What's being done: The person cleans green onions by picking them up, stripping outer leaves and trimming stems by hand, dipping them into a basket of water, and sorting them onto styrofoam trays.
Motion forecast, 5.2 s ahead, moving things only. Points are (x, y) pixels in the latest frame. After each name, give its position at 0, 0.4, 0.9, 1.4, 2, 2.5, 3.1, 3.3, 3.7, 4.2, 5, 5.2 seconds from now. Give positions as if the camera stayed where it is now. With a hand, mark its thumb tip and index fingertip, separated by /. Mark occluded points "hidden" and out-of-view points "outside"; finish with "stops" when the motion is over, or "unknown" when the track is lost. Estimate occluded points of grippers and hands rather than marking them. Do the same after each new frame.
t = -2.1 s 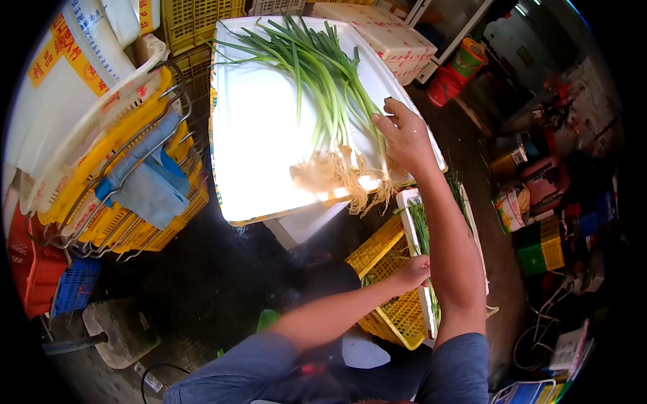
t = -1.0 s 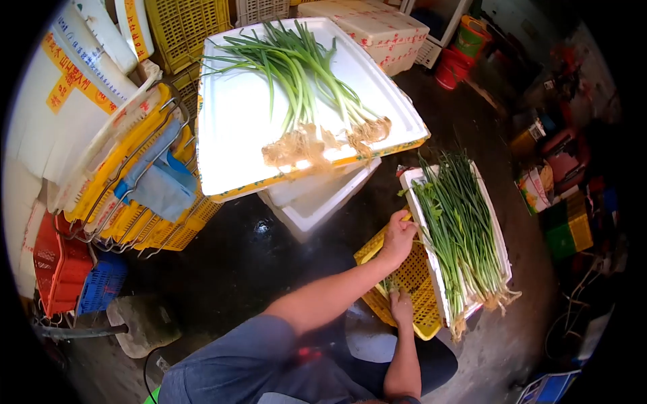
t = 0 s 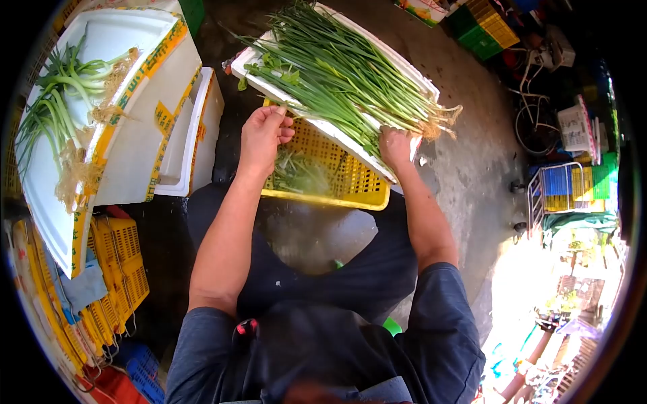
green onion with short cut leaves: hidden (359, 134) (316, 145) (318, 152) (298, 141) (260, 124) (276, 124) (306, 125) (324, 141) stops
long outer onion leaf: hidden hidden hidden (347, 131) (348, 189) (422, 198) hidden hidden hidden hidden hidden hidden
left hand: (281, 108)/(281, 113) (301, 120)/(302, 125) (319, 137)/(323, 138) (323, 141)/(326, 145) (290, 119)/(296, 122) (229, 111)/(235, 110) (273, 109)/(285, 116) (301, 120)/(310, 130) (328, 144)/(323, 149) stops
right hand: (382, 136)/(384, 133) (390, 146)/(387, 152) (330, 183)/(324, 179) (340, 135)/(335, 150) (342, 191)/(336, 185) (464, 219)/(452, 213) (349, 189)/(353, 179) (356, 173)/(358, 166) (355, 105)/(351, 108) (360, 114)/(356, 118) (368, 129)/(362, 133) (371, 131)/(365, 134)

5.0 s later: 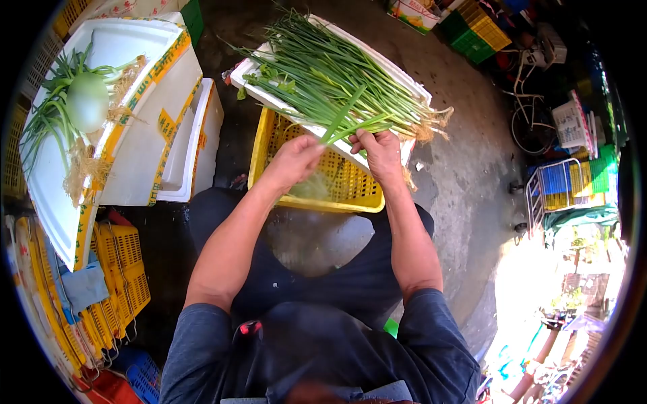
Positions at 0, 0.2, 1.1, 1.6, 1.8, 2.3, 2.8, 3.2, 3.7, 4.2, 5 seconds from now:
green onion with short cut leaves: (317, 147) (317, 145) (319, 150) (318, 150) (300, 146) (314, 151) (317, 154) (309, 150) (277, 135) (266, 132) (258, 131)
slender green onion: hidden hidden hidden hidden hidden hidden hidden hidden hidden (350, 130) (326, 169)
left hand: (322, 146)/(320, 152) (320, 144)/(319, 150) (325, 149)/(321, 155) (325, 148)/(321, 155) (306, 142)/(304, 150) (316, 146)/(314, 156) (321, 150)/(318, 159) (314, 146)/(310, 155) (282, 119)/(283, 128) (279, 115)/(272, 122) (268, 115)/(264, 121)
right hand: (359, 130)/(354, 134) (362, 132)/(357, 135) (360, 144)/(361, 135) (361, 136)/(362, 133) (396, 127)/(396, 126) (379, 133)/(378, 118) (370, 128)/(369, 128) (377, 120)/(376, 121) (309, 195)/(313, 187) (375, 146)/(377, 145) (348, 189)/(351, 176)

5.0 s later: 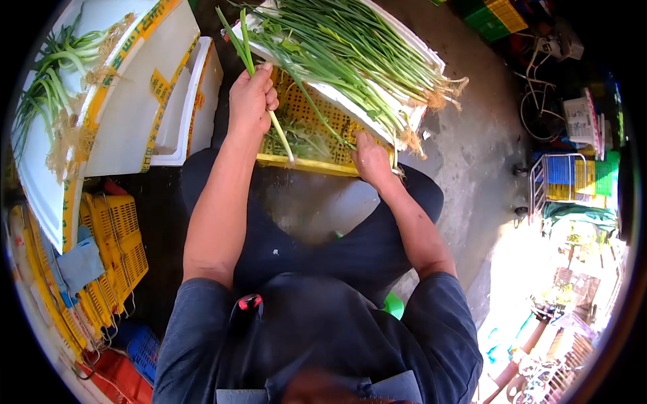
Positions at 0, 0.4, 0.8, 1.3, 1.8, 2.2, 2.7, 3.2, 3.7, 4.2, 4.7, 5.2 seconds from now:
green onion with short cut leaves: (259, 86) (268, 92) (282, 105) (285, 95) (264, 89) (271, 87) (275, 89) (274, 89) (260, 92) (260, 88) (266, 87) (283, 92)
slender green onion: (332, 129) (335, 119) (308, 118) (305, 98) (289, 94) (298, 86) (299, 90) (298, 91) (295, 97) (287, 95) (286, 93) (300, 105)
left hand: (271, 67)/(266, 75) (285, 75)/(277, 82) (302, 88)/(295, 98) (310, 88)/(309, 89) (282, 67)/(276, 73) (289, 71)/(284, 72) (295, 75)/(290, 78) (293, 75)/(288, 78) (273, 71)/(272, 74) (278, 73)/(271, 80) (285, 76)/(272, 82) (306, 85)/(300, 87)
right hand: (355, 152)/(358, 138) (351, 141)/(352, 134) (336, 151)/(340, 140) (304, 114)/(310, 117) (320, 135)/(321, 127) (322, 122)/(318, 117) (319, 114)/(317, 111) (323, 116)/(322, 115) (376, 136)/(377, 138) (419, 150)/(413, 146) (301, 122)/(301, 116) (309, 126)/(309, 126)

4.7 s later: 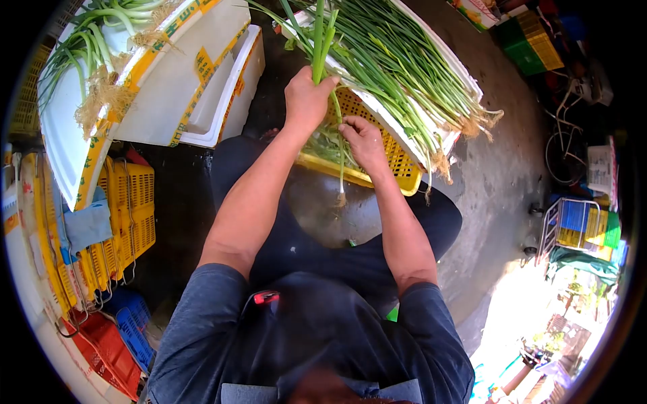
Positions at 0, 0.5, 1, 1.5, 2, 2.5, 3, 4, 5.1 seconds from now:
green onion with short cut leaves: (315, 86) (331, 95) (331, 94) (322, 93) (303, 85) (299, 84) (323, 95) (359, 119) (354, 128)
slender green onion: (333, 96) (345, 110) (344, 109) (338, 107) (328, 105) (327, 103) (337, 84) (388, 116) (379, 130)
thin strip of onion skin: hidden hidden hidden (355, 153) (404, 228) (450, 234) hidden hidden hidden
left hand: (336, 79)/(322, 83) (355, 92)/(348, 92) (352, 95)/(347, 90) (344, 84)/(337, 89) (319, 67)/(315, 74) (307, 61)/(307, 64) (339, 77)/(349, 73) (374, 122)/(379, 138) (373, 131)/(373, 145)
right hand: (342, 127)/(342, 121) (349, 133)/(349, 132) (350, 134)/(353, 133) (358, 155)/(360, 153) (414, 227)/(415, 224) (471, 232)/(472, 226) (381, 157)/(382, 153) (465, 111)/(472, 92) (450, 127)/(448, 123)

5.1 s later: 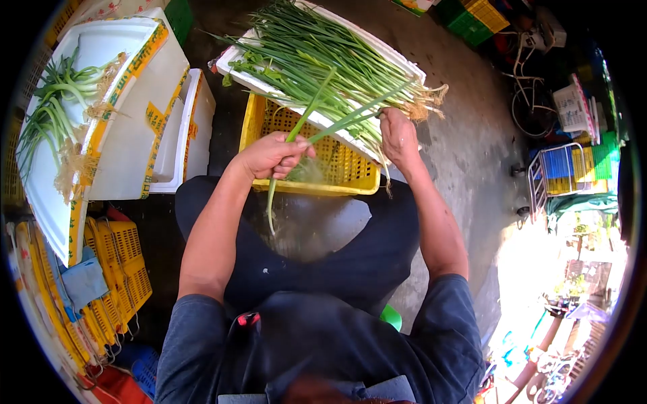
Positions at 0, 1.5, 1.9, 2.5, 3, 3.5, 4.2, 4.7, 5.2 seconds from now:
green onion with short cut leaves: (288, 144) (267, 122) (270, 122) (270, 128) (273, 130) (275, 130) (278, 133) (283, 131) (274, 124)
slender green onion: (311, 140) (275, 131) (278, 133) (277, 140) (280, 142) (282, 142) (283, 143) (287, 142) (278, 135)
thick green onion with long leaves: hidden (300, 107) (292, 116) (291, 125) (294, 127) (297, 128) (300, 128) (303, 131) (291, 129)
left hand: (306, 142)/(310, 155) (285, 106)/(286, 108) (291, 109)/(290, 114) (293, 113)/(291, 119) (295, 115)/(293, 119) (297, 116)/(298, 120) (296, 117)/(304, 126) (305, 125)/(307, 129) (291, 115)/(294, 116)
right hand: (384, 116)/(383, 113) (319, 157)/(327, 144) (306, 146)/(309, 140) (306, 144)/(304, 144) (306, 145)/(304, 145) (311, 147)/(306, 149) (308, 144)/(300, 150) (308, 147)/(301, 154) (328, 141)/(320, 140)

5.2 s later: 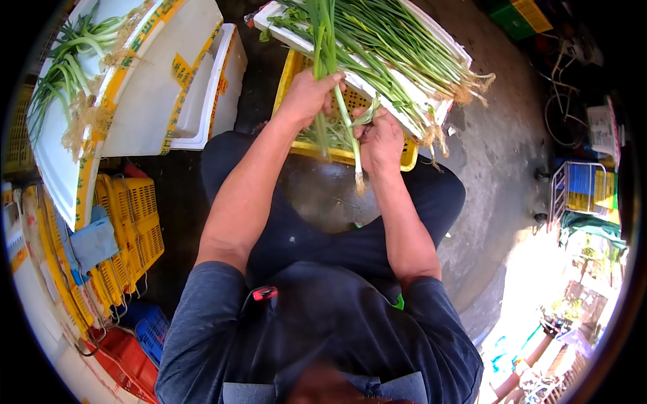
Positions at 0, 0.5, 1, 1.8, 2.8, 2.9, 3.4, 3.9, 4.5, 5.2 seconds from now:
green onion with short cut leaves: (318, 84) (287, 79) (298, 78) (293, 79) (324, 78) (326, 76) (337, 98) (334, 100) (330, 100) (330, 103)
slender green onion: (321, 96) (298, 91) (308, 90) (305, 92) (329, 86) (331, 84) (344, 101) (342, 103) stops
thick green onion with long leaves: (337, 91) (305, 77) (318, 77) (314, 79) (339, 74) (341, 74) (356, 92) (352, 94) (347, 94) (346, 97)
pale strip of onion skin: (366, 115) (411, 204) hidden hidden hidden hidden hidden hidden hidden hidden
left hand: (338, 76)/(340, 78) (293, 53)/(296, 54) (315, 58)/(314, 60) (302, 55)/(304, 57) (340, 72)/(351, 77) (343, 75)/(354, 80) (358, 100)/(368, 102) (357, 100)/(362, 106) (352, 101)/(357, 111) (349, 105)/(353, 114)
right hand: (377, 110)/(368, 107) (438, 196)/(431, 199) (363, 123)/(360, 119) (387, 118)/(380, 120) (372, 137)/(374, 136) (365, 152)/(367, 147) (417, 79)/(411, 61) (430, 79)/(428, 80) (419, 78)/(417, 67) (403, 81)/(403, 81)

